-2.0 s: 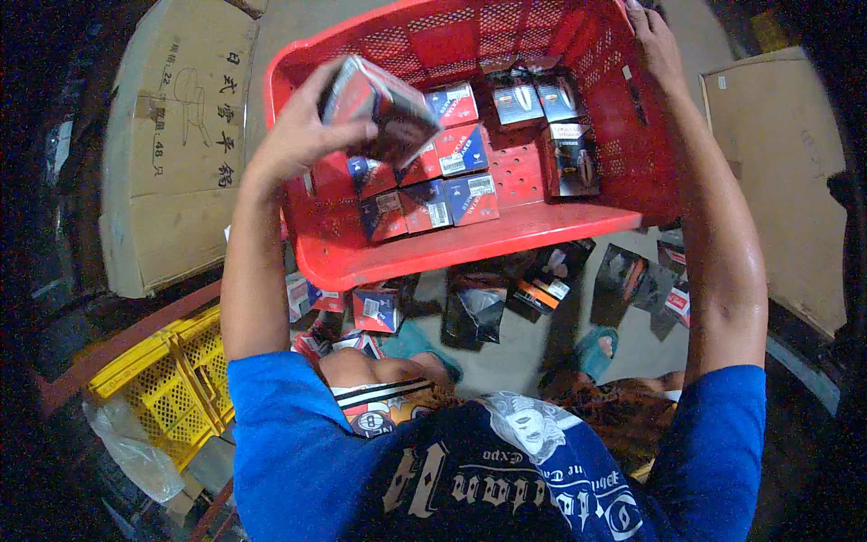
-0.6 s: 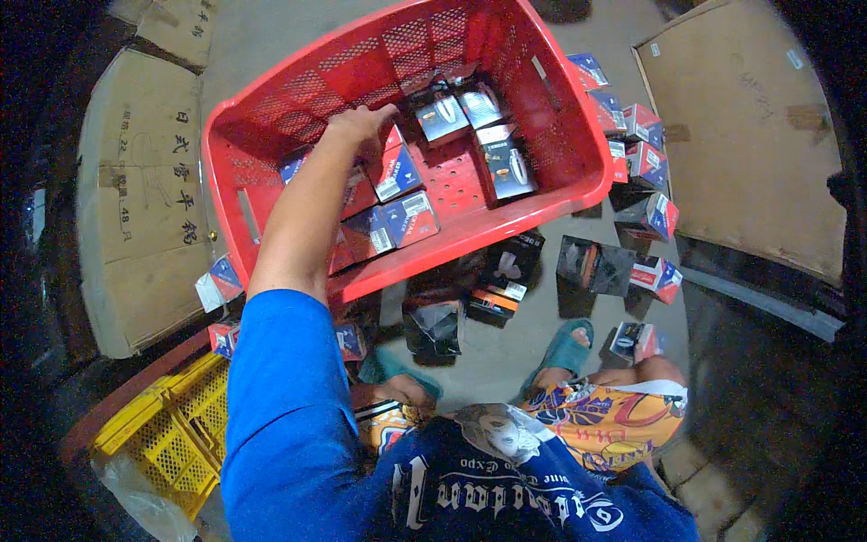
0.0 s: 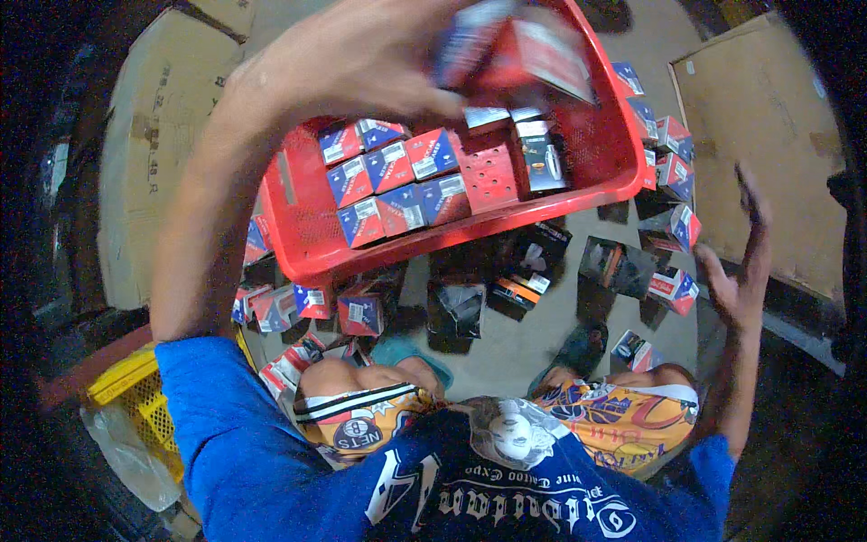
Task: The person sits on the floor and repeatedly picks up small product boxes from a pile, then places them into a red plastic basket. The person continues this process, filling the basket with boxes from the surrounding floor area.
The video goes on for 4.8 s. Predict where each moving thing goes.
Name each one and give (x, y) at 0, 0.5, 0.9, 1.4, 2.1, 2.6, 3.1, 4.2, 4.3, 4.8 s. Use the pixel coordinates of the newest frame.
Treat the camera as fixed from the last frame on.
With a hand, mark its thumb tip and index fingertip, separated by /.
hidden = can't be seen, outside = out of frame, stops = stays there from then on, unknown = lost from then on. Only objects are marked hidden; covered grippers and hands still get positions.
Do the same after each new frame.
red and blue product box: (518, 57) (739, 322) hidden hidden hidden hidden hidden hidden hidden hidden
red and blue product box: (432, 153) (443, 151) (440, 155) (625, 103) (700, 349) (680, 326) stops
red and blue product box: (381, 131) (381, 131) (381, 131) (378, 131) (375, 130) (392, 131) (732, 156) (687, 358) stops
red and blue product box: (389, 165) (389, 165) (389, 165) (389, 165) (389, 165) (389, 165) (389, 165) (392, 166) (393, 163) (729, 138)
left hand: (459, 100)/(534, 4) (439, 159)/(463, 122) (454, 175)/(454, 127) (591, 130)/(623, 54) (363, 145)/(353, 103) (386, 148)/(388, 108) (615, 208)/(679, 23) (397, 179)/(394, 137) (408, 174)/(394, 133) (648, 188)/(617, 1)
right hand: (704, 252)/(748, 196) (742, 322)/(766, 332) (687, 371)/(697, 385) (737, 252)/(788, 190) (710, 344)/(716, 366) (703, 326)/(704, 333) (724, 209)/(752, 155) (697, 353)/(703, 358) (726, 338)/(728, 340) (728, 204)/(761, 125)

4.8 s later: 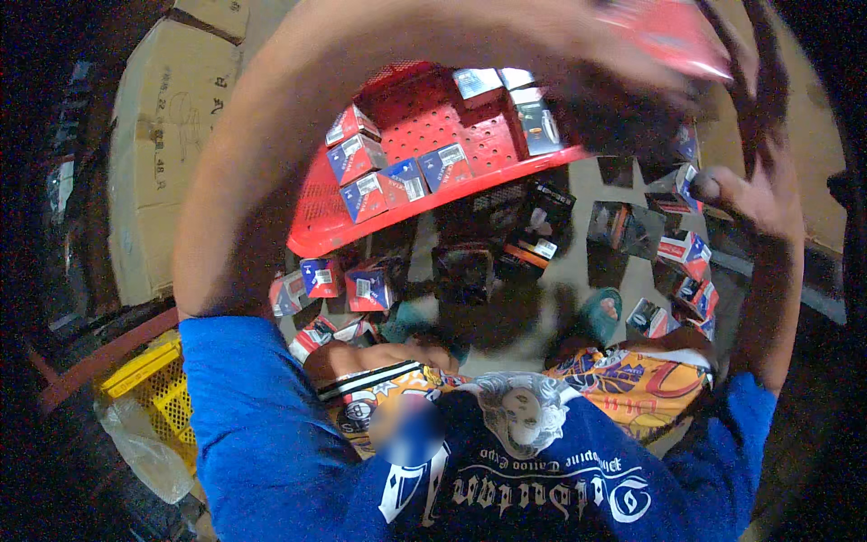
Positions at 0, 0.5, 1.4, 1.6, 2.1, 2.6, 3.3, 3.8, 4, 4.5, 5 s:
red and blue product box: (667, 41) (750, 311) hidden hidden hidden hidden hidden hidden hidden hidden hidden
red and blue product box: (444, 168) (447, 159) (514, 66) (744, 95) (739, 354) hidden hidden hidden hidden hidden hidden
red and blue product box: (402, 182) (402, 182) (402, 182) (402, 182) (402, 182) (398, 175) (706, 122) (736, 269) (722, 254) (712, 258) (714, 250)
red and blue product box: (349, 126) (349, 126) (349, 126) (349, 126) (349, 126) (349, 126) (337, 135) (331, 141) (334, 144) (347, 126) (356, 128)
left hand: (597, 114)/outside (408, 190)/(430, 164) (505, 39)/outside (732, 139)/(710, 33) (383, 209)/(387, 202) (396, 188)/(387, 155) (578, 96)/(592, 14) (321, 158)/(311, 116) (326, 155)/(312, 116) (330, 129)/(325, 115) (335, 134)/(335, 104)
right hand: (714, 144)/(737, 58) (764, 309)/(772, 327) (756, 253)/(775, 235) (752, 137)/(762, 88) (750, 353)/(751, 374) (681, 377)/(692, 375) (734, 193)/(759, 77) (750, 268)/(760, 285) (725, 252)/(736, 269) (726, 276)/(727, 277) (726, 189)/(728, 177)

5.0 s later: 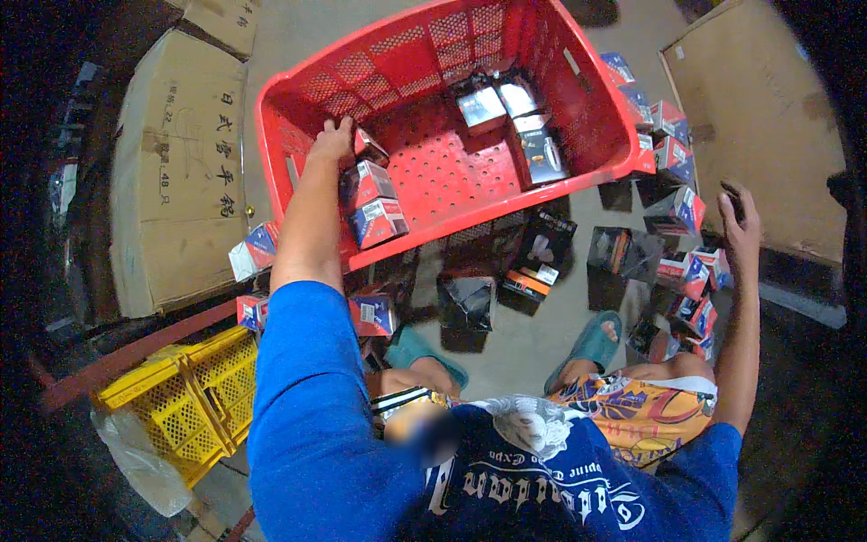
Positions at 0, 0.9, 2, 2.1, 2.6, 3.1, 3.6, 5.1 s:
red and blue product box: (367, 145) (779, 211) (718, 304) (715, 301) (717, 298) (720, 295) (724, 290) hidden
red and blue product box: (367, 184) (367, 184) (365, 190) (368, 189) (616, 95) (728, 240) (650, 305) (640, 311)
left hand: (346, 151)/(347, 121) (422, 106)/(421, 60) (364, 196)/(352, 164) (367, 189)/(351, 159) (605, 86)/(572, 18) (470, 111)/(465, 72) (468, 124)/(474, 82) (464, 136)/(462, 94)
right hand: (723, 200)/(724, 188) (790, 220)/(811, 184) (719, 303)/(731, 319) (712, 302)/(718, 313) (697, 217)/(738, 147) (720, 256)/(746, 236) (640, 319)/(658, 311) (674, 225)/(680, 208)

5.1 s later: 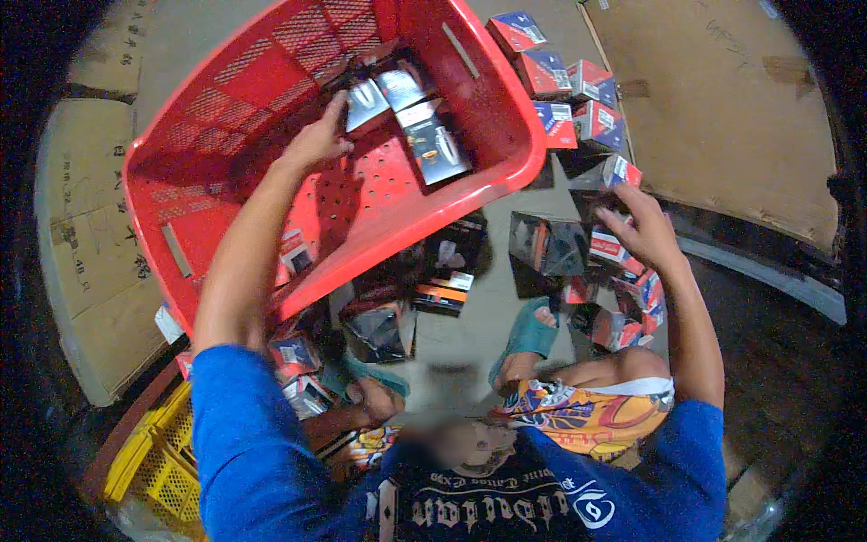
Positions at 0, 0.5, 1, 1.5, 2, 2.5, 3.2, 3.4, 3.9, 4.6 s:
red plastic basket: (336, 156) (336, 156) (336, 156) (336, 156) (336, 156) (297, 157) (321, 156) (319, 159) (325, 161) (326, 165)
red and blue product box: (607, 178) (607, 178) (607, 178) (607, 178) (691, 230) (263, 144) (342, 179) (359, 179) (376, 179) (394, 168)
left hand: (349, 142)/(342, 95) (323, 299)/(280, 246) (317, 294)/(272, 254) (317, 291)/(273, 254) (318, 296)/(267, 254) (285, 190)/(187, 127) (326, 186)/(322, 163) (345, 192)/(327, 166) (368, 199)/(359, 192) (350, 144)/(336, 137)
right hand: (602, 217)/(610, 194) (567, 172)/(576, 120) (649, 73)/(655, 62) (665, 171)/(688, 156) (685, 221)/(724, 199) (276, 15)/outside (399, 4)/outside (400, 3)/outside (405, 3)/outside outside

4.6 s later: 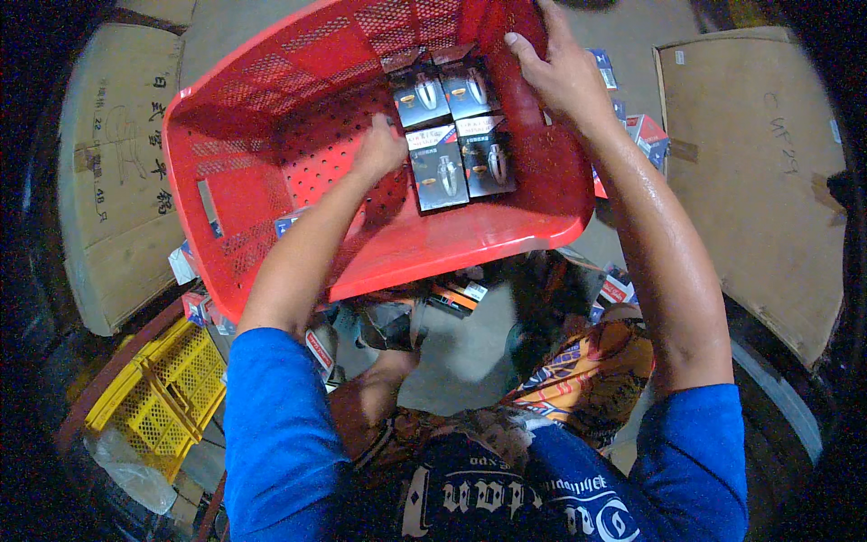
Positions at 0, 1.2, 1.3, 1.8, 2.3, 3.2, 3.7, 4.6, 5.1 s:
red and blue product box: (438, 168) (437, 167) (432, 169) (428, 163) (432, 171) (423, 177) (439, 168) (406, 173) (406, 173)
black cocktail shaker box: (419, 95) (419, 95) (419, 95) (419, 95) (419, 95) (419, 95) (419, 95) (420, 104) (333, 135)
left hand: (404, 138)/(390, 129) (461, 227)/(457, 184) (469, 225)/(467, 213) (474, 205)/(465, 188) (416, 157)/(398, 136) (431, 140)/(390, 130) (448, 186)/(425, 179) (431, 93)/(431, 64) (383, 117)/(339, 112)
right hand: (518, 40)/outside (517, 41)/outside (516, 41)/outside (523, 44)/outside (522, 46)/outside (519, 43)/outside (515, 25)/outside (504, 25)/(531, 20) (509, 32)/(535, 23)

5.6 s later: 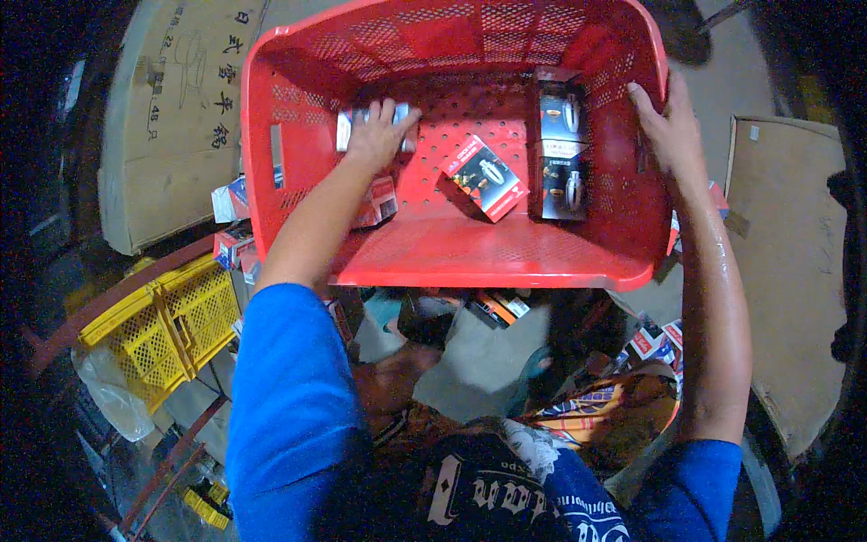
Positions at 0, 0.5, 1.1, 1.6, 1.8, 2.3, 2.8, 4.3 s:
red plastic basket: (458, 149) (459, 152) (459, 151) (457, 145) (449, 142) (459, 144) (465, 130) (459, 141)
red and blue product box: (375, 202) (375, 202) (377, 198) (319, 160) (164, 175) (236, 313) (362, 366) hidden
red and blue product box: (485, 178) (485, 178) (485, 178) (485, 178) (485, 178) (485, 178) (485, 178) (384, 142)
black cocktail shaker box: (377, 130) (375, 103) (375, 94) stops
left hand: (393, 130)/(414, 111) (387, 117)/(399, 85) (386, 218)/(365, 170) (318, 157)/(288, 141) (165, 173)/(160, 175) (240, 287)/(234, 301) (377, 348)/(357, 351) (383, 148)/(396, 120)
right hand: (633, 83)/(657, 68) (634, 86)/(652, 71) (632, 85)/(649, 75) (639, 81)/(649, 75) (643, 81)/(660, 69) (658, 85)/(673, 70) (652, 78)/(664, 69) (629, 86)/(650, 84)

